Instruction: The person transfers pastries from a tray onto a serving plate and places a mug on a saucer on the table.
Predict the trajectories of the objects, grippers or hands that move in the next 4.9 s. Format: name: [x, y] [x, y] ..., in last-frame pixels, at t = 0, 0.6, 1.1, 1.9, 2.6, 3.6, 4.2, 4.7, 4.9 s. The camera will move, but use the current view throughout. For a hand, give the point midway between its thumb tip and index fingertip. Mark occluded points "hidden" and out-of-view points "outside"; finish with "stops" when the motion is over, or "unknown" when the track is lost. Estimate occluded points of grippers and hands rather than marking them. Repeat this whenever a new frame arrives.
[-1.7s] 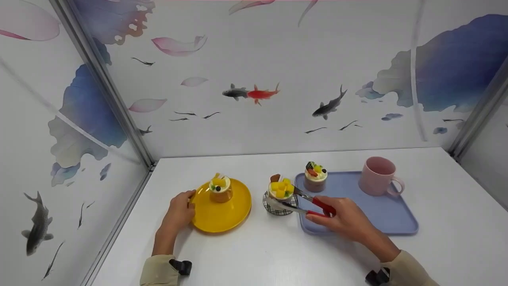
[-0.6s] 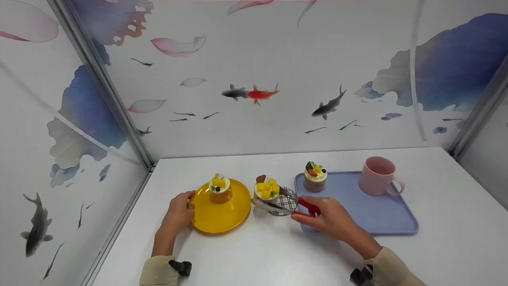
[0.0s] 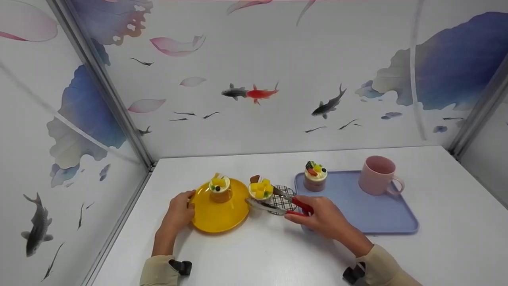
mango-topped pastry: [260, 193] [252, 196] [246, 198] [235, 200] [227, 206] [216, 207] stops
metal tongs with red handles: [291, 207] [282, 208] [276, 209] [265, 212] [262, 216] [265, 218] [269, 216] [279, 209] [284, 208]
right hand: [292, 208] [283, 210] [276, 212] [267, 217] [264, 221] [268, 224] [271, 221] [280, 214] [285, 211]

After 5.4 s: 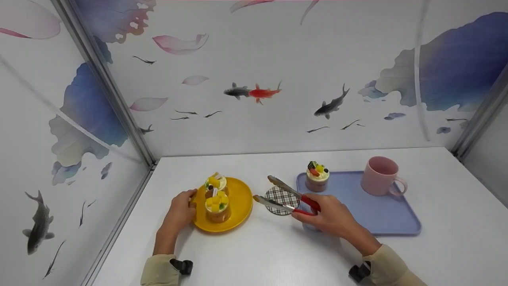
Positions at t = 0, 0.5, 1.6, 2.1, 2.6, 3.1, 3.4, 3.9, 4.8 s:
metal tongs with red handles: [298, 204] [314, 203] [339, 187] [341, 189] stops
right hand: [300, 209] [315, 207] [340, 191] [342, 195] stops

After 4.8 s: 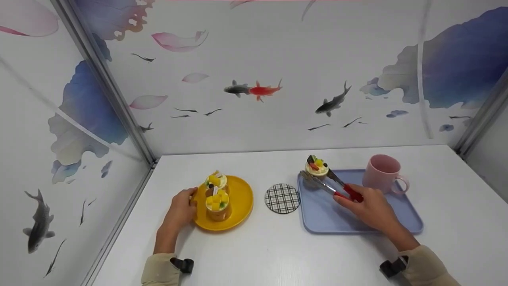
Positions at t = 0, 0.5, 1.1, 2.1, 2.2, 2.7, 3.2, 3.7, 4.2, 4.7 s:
chocolate pastry with strawberry and mixed fruit: [316, 170] [313, 171] [308, 173] [298, 177] [297, 177] [291, 178] [286, 178] [280, 177] [273, 176] [264, 179]
metal tongs with red handles: [341, 190] [338, 191] [333, 192] [325, 196] [324, 196] [318, 197] [314, 196] [307, 195] [300, 195] [292, 197]
right hand: [342, 195] [340, 195] [335, 196] [326, 199] [325, 199] [320, 200] [314, 201] [307, 199] [300, 198] [292, 200]

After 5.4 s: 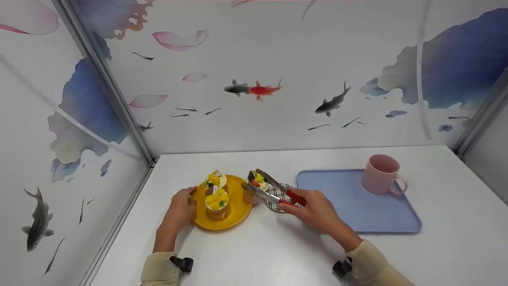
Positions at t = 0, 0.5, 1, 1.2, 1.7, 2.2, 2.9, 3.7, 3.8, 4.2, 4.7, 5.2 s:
chocolate pastry with strawberry and mixed fruit: [259, 185] [248, 186] [245, 187] [243, 188] [233, 187] stops
metal tongs with red handles: [285, 197] [275, 199] [273, 201] [273, 201] [274, 204] [275, 204] [281, 199] [295, 192] [297, 192] [307, 193] [315, 195] [327, 197]
right hand: [286, 200] [276, 202] [275, 205] [275, 205] [276, 212] [276, 211] [282, 204] [295, 194] [297, 194] [307, 196] [315, 198] [327, 199]

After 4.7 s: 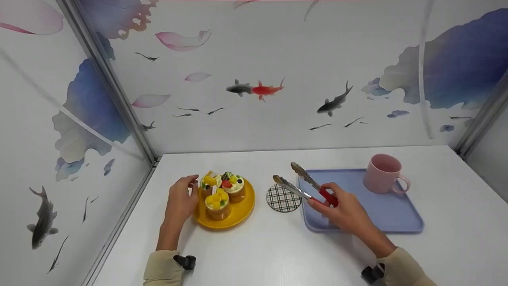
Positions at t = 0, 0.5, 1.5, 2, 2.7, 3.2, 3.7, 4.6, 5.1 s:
metal tongs with red handles: [317, 195] [329, 196] [372, 210] [383, 222] [396, 233] [396, 240] stops
left hand: [203, 181] [205, 181] [227, 175] [254, 184] [280, 197] [283, 196] [283, 198] stops
right hand: [317, 197] [329, 198] [369, 214] [382, 218] [395, 234] [397, 241] [401, 222] [401, 179] [399, 184]

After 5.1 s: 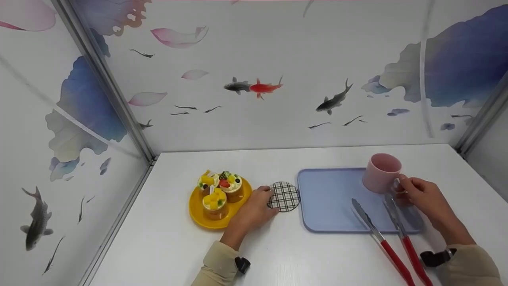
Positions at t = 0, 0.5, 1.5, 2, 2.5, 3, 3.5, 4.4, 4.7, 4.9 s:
pink mug: [382, 173] [382, 172] [381, 168] [374, 166] [361, 166] [343, 172] [327, 176] [303, 176] [294, 181] [292, 182]
right hand: [399, 183] [399, 184] [400, 180] [395, 179] [385, 180] [367, 185] [348, 190] [321, 192] [312, 194] [308, 195]

